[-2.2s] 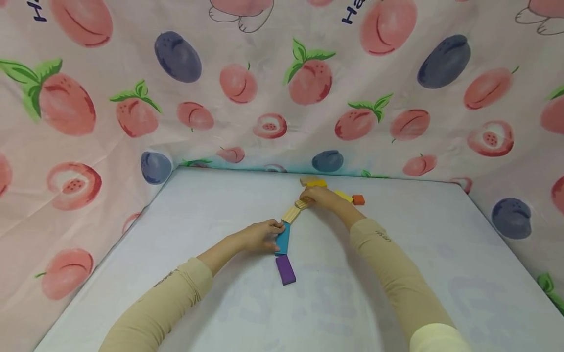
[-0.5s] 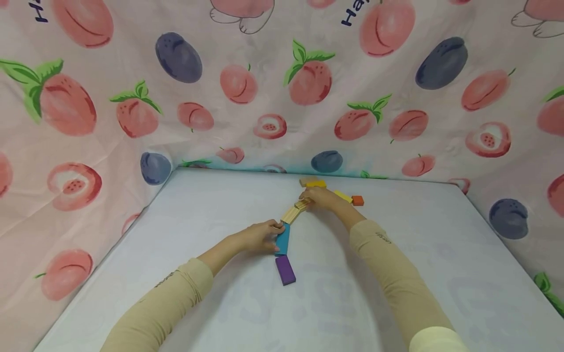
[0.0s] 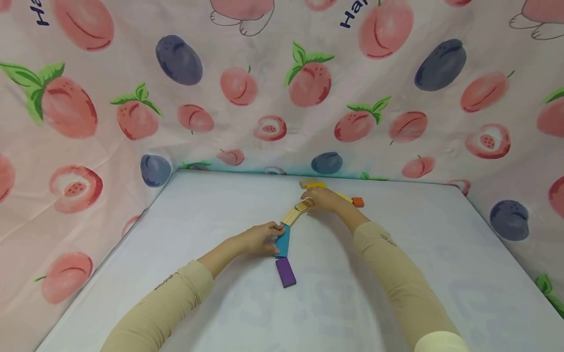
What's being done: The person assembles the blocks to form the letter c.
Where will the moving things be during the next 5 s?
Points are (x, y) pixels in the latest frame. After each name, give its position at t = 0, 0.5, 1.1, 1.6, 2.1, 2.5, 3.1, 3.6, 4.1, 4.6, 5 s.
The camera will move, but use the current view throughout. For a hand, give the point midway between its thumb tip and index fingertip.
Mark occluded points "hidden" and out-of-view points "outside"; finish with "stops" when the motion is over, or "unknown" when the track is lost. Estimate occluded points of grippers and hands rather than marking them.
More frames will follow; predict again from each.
light yellow block: (344, 197) (344, 197) (344, 197) (344, 197) (337, 197) (337, 198) (337, 200) (339, 201) (343, 204) (341, 221) (335, 244)
right hand: (305, 206) (311, 203) (325, 200) (334, 197) (339, 196) (343, 200) (342, 201) (343, 202) (346, 206) (344, 224) (337, 245)

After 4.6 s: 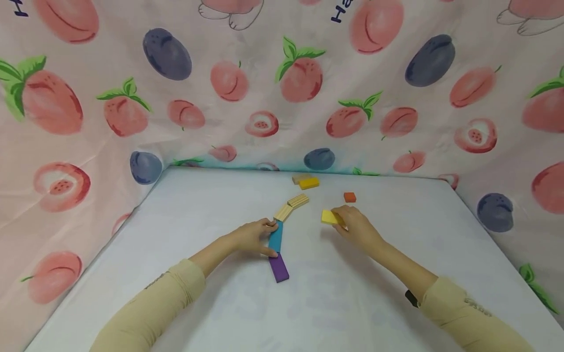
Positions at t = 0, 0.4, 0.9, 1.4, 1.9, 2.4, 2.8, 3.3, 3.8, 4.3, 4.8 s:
light yellow block: (331, 217) (325, 240) (314, 261) (307, 276) (302, 283) (300, 285) stops
right hand: (336, 220) (329, 241) (318, 263) (309, 276) (303, 284) (301, 287) (300, 289) (300, 290) (301, 289) (300, 290) (300, 275)

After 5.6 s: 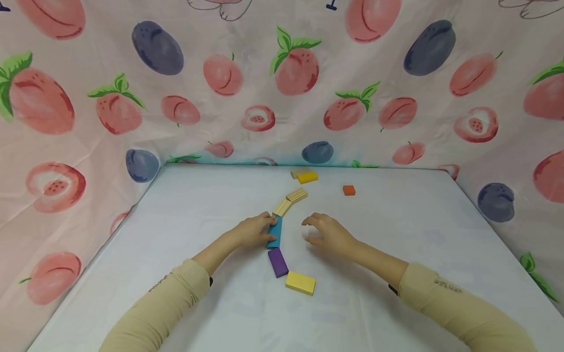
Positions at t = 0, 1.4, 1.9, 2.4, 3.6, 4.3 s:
golden yellow block: (308, 177) (306, 178) (302, 178) (304, 179) (337, 189) (337, 190)
plain wooden block: (298, 173) (298, 173) (294, 174) (298, 175) (333, 181) (334, 182)
right hand: (305, 232) (306, 175) (304, 177) (303, 178) (344, 189) (345, 192)

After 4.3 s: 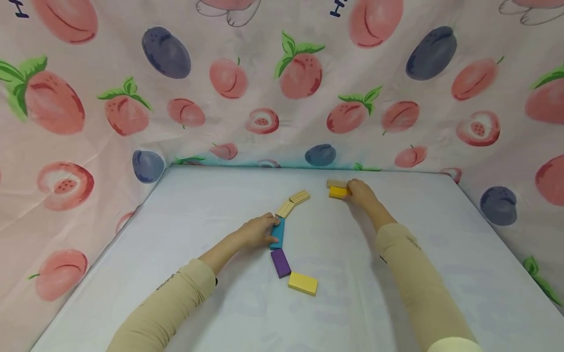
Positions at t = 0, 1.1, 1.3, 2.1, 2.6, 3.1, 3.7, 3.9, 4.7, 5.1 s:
golden yellow block: (339, 193) (332, 203) (328, 205) (336, 227) (341, 240) (342, 254) (343, 271) (343, 273) (341, 281) (338, 285)
right hand: (347, 194) (339, 204) (337, 205) (344, 222) (350, 233) (350, 246) (350, 263) (349, 267) (346, 279) (344, 284)

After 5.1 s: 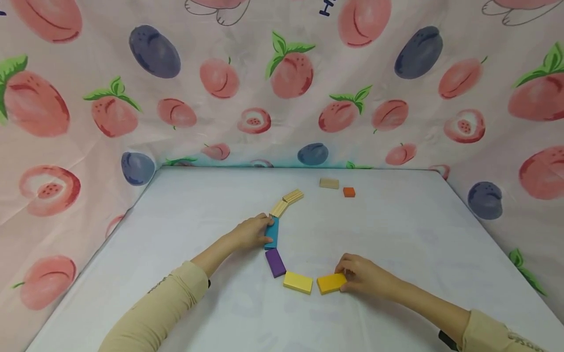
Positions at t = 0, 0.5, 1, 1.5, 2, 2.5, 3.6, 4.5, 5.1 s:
left hand: (275, 232) (275, 232) (275, 231) (281, 231) (299, 290) (299, 294) (299, 294) (303, 293) (291, 257)
right hand: (338, 282) (336, 285) (336, 286) (335, 288) (335, 286) (334, 287) (335, 285) (332, 286) (335, 264)

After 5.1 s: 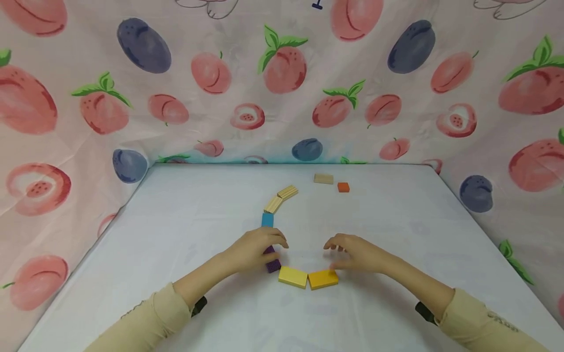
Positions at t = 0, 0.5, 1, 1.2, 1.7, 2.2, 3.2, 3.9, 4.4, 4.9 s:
left hand: (285, 253) (272, 227) (273, 215) stops
right hand: (329, 259) (329, 241) (326, 230) (322, 228) (320, 225) (322, 216) (325, 185) (325, 175) stops

